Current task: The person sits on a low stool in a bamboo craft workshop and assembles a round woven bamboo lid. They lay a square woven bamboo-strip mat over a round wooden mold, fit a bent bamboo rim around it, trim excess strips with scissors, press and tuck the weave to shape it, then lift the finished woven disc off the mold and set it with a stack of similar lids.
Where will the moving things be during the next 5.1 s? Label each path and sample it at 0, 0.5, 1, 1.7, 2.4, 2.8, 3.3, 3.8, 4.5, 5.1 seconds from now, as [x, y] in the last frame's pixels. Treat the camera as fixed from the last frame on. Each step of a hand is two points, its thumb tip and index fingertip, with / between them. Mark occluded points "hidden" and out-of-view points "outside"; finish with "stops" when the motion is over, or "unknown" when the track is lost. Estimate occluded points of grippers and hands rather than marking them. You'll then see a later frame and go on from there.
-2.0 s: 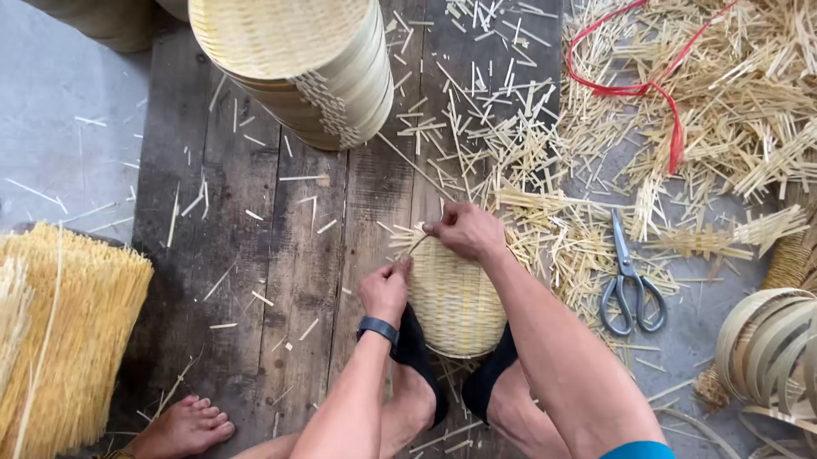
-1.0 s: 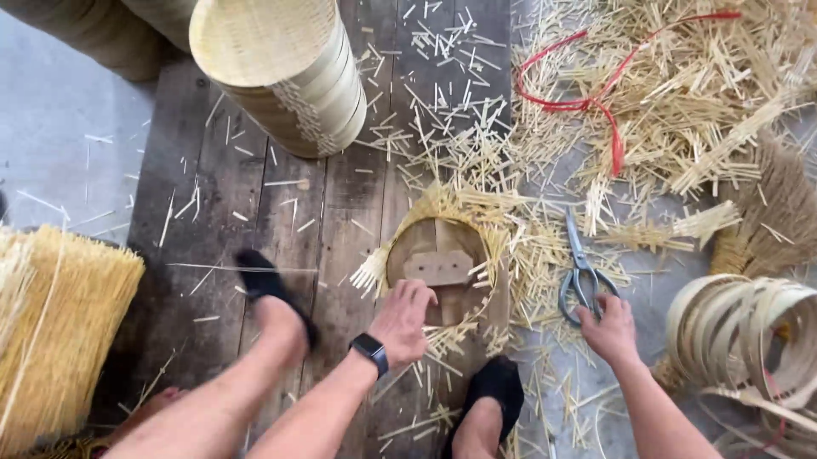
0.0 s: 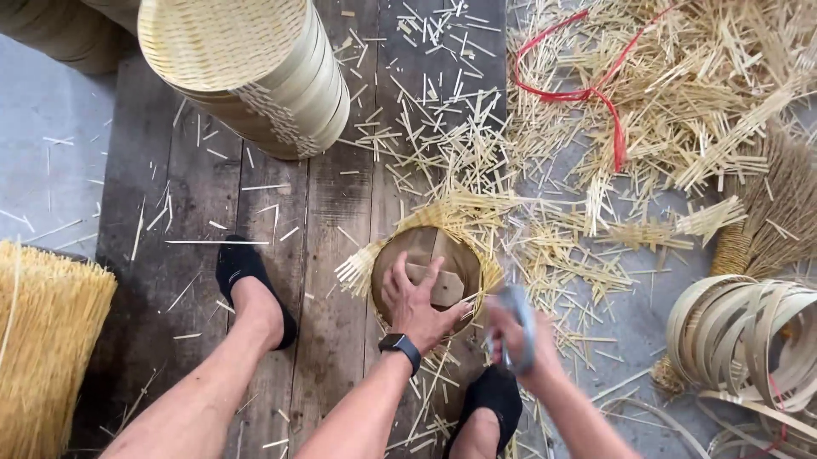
large metal scissors: [513, 319] [551, 337] [524, 284] [518, 281] [520, 268] [526, 280] [521, 278] [523, 274] [524, 276] [511, 267]
left hand: [465, 308]/[442, 259] [466, 309]/[423, 252] [467, 303]/[447, 246] [456, 315]/[430, 248] [454, 304]/[430, 243] [455, 303]/[420, 250] [450, 307]/[424, 246] [432, 306]/[434, 247] [464, 315]/[454, 259] [453, 334]/[466, 297]
right hand: [519, 304]/[516, 307] [537, 349]/[561, 350] [536, 310]/[551, 298] [543, 292]/[555, 287] [522, 278]/[543, 264] [515, 298]/[530, 312] [547, 289]/[553, 281] [538, 284]/[552, 276] [547, 287]/[554, 281] [527, 283]/[542, 267]

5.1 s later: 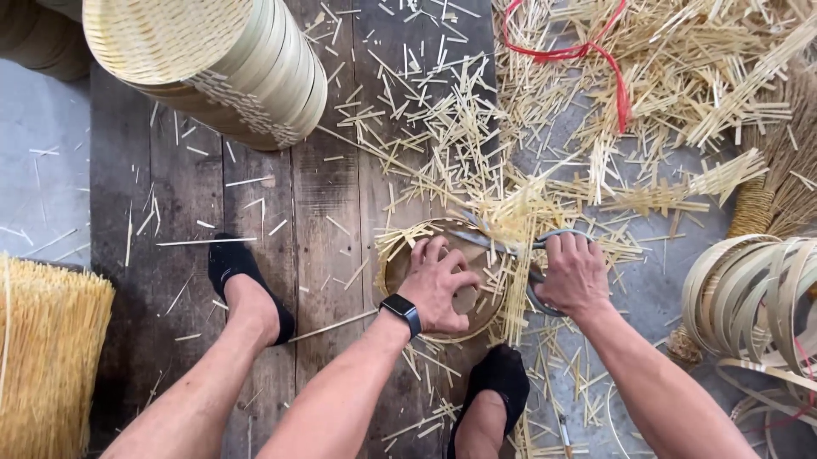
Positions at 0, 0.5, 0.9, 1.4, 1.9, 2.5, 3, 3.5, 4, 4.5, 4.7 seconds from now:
large metal scissors: [523, 250] [519, 249] [522, 252] [517, 252] [531, 261] [524, 251] [526, 257] [530, 261] [564, 290] [521, 274] [562, 262]
left hand: [462, 322]/[475, 284] [467, 286]/[415, 248] [461, 297]/[420, 243] [445, 305]/[440, 238] [432, 311]/[455, 247] [471, 312]/[463, 276] [461, 316]/[462, 283] [445, 330]/[458, 293] [459, 308]/[440, 239] [454, 314]/[443, 244] [454, 316]/[447, 247]
right hand: [541, 266]/[558, 249] [529, 274]/[554, 248] [531, 274]/[556, 260] [536, 264]/[554, 254] [555, 271]/[565, 270] [536, 273]/[558, 256] [535, 287]/[564, 263] [551, 270]/[561, 270] [550, 296]/[549, 319] [504, 293]/[524, 321] [543, 267]/[537, 283]

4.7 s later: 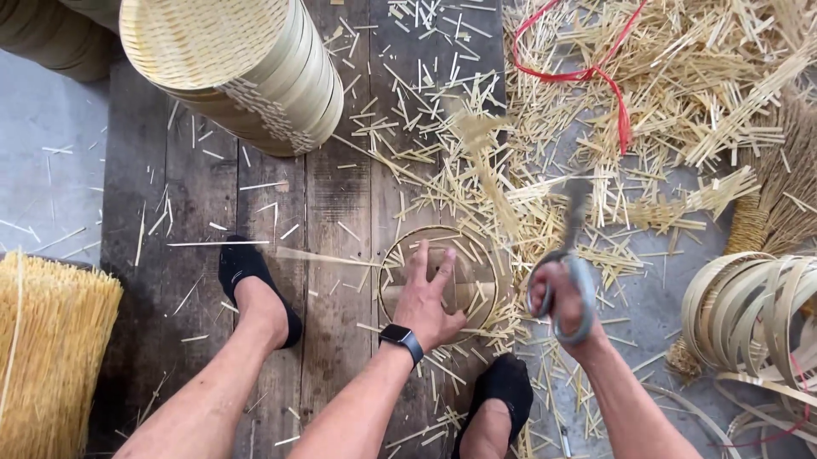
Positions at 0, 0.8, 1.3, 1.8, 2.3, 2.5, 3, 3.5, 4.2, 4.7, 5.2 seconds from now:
large metal scissors: [567, 261] [537, 272] [525, 278] [524, 269] [531, 269] [570, 251] stops
round woven bamboo lid: [439, 283] [438, 283] [443, 286] [438, 289] [435, 290] [437, 291] [445, 294] [444, 302] [447, 300] [446, 283] [440, 276]
round wooden mold with handle: [439, 283] [438, 283] [443, 286] [438, 289] [435, 290] [437, 291] [443, 299] [443, 304] [444, 295] [446, 282] [441, 274]
left hand: [459, 315]/[455, 247] [458, 311]/[442, 243] [462, 312]/[446, 245] [442, 317]/[464, 256] [436, 319]/[462, 268] [452, 294]/[452, 249] [463, 236]/[452, 238] [429, 230]/[418, 220] [390, 281]/[387, 284] [416, 323]/[422, 318] [422, 324]/[417, 310]
right hand: [547, 267]/[541, 284] [525, 304]/[540, 307] [549, 297]/[558, 292] [538, 286]/[553, 281] [551, 281]/[562, 280] [563, 276]/[592, 273] [497, 292]/[498, 291] [496, 302]/[502, 309] [501, 316]/[495, 315] [487, 318]/[482, 314] [475, 321]/[470, 318]

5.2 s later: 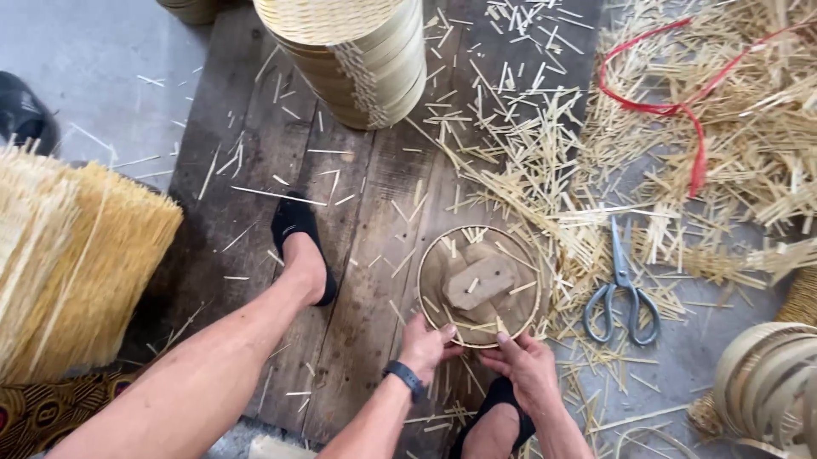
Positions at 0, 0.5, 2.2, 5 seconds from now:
round woven bamboo lid: [479, 286] [523, 283] outside outside
round wooden mold with handle: [480, 284] [510, 318] [550, 335] [520, 250]
left hand: [453, 327]/[449, 313] [508, 305]/[500, 271] [320, 54]/[339, 36] outside
right hand: [505, 337]/[498, 334] [503, 312]/[507, 296] [583, 365]/[570, 340] [575, 294]/[562, 303]

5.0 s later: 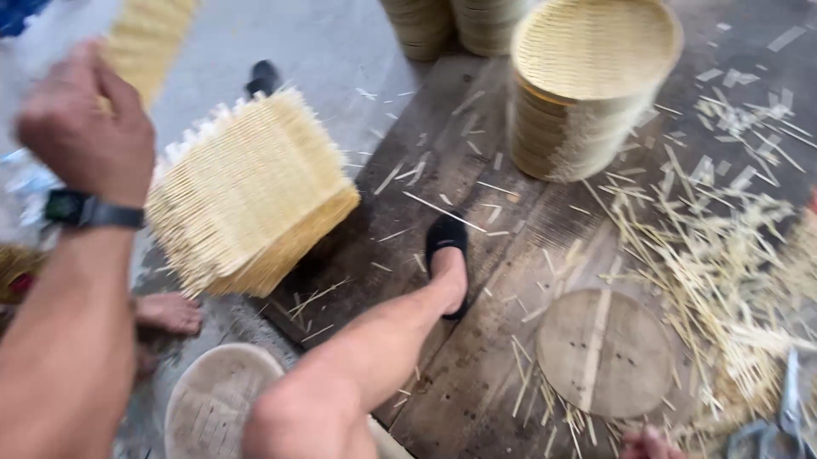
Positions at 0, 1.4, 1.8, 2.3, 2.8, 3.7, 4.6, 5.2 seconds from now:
square woven bamboo mat: [147, 45] [590, 354] [582, 360] stops
bent bamboo rim hoop: hidden outside outside [709, 445] outside [611, 368] [567, 363] [567, 361]
left hand: [97, 92]/[112, 74] [542, 330]/[531, 306] [651, 341]/[645, 331] [659, 333]/[669, 357] [656, 306]/[630, 380] [567, 277]/[549, 300] [516, 322]/[517, 305] [511, 326]/[510, 314]
right hand: [656, 424]/[634, 427] outside outside outside [641, 389]/[643, 368] [757, 393]/[714, 401] [636, 400]/[648, 394] [634, 395]/[644, 395]

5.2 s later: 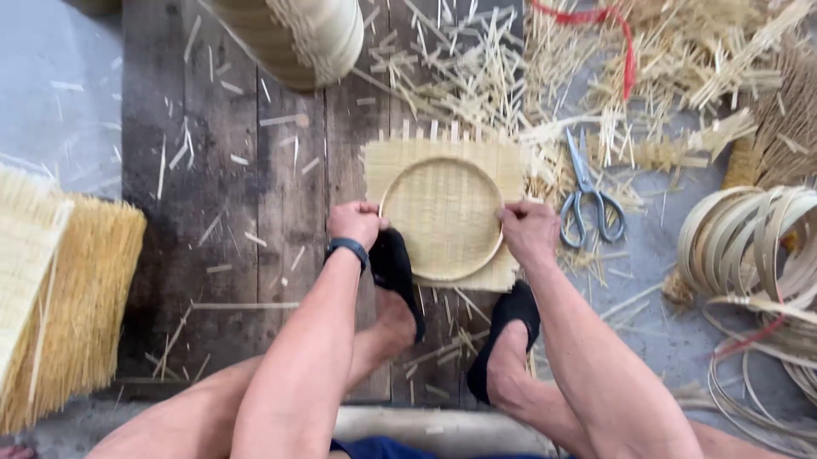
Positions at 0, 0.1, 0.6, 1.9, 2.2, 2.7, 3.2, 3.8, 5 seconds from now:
large metal scissors: [586, 190] [586, 190] [586, 190] [586, 190] [586, 190] [586, 190] [586, 190] [563, 190] [557, 234]
square woven bamboo mat: [442, 213] [442, 213] [442, 213] [439, 218] [443, 225] [437, 228] [429, 225] [433, 187] [437, 209]
bent bamboo rim hoop: [442, 219] [442, 225] [441, 226] [440, 223] [443, 229] [438, 233] [429, 226] [427, 196] [431, 209]
left hand: [382, 221]/[377, 210] [386, 225]/[379, 215] [386, 219]/[375, 220] [433, 152]/[423, 165] [437, 157]/[426, 170] [406, 169]/[399, 192] [423, 178]/[411, 190] [434, 235]/[412, 201] [454, 219]/[438, 172]
right hand: [500, 213]/[508, 208] [500, 213]/[509, 208] [500, 214]/[507, 209] [448, 158]/[448, 157] [465, 158]/[468, 161] [469, 169]/[472, 192] [611, 174]/[612, 174] [558, 238]/[585, 220] [545, 245]/[569, 248]

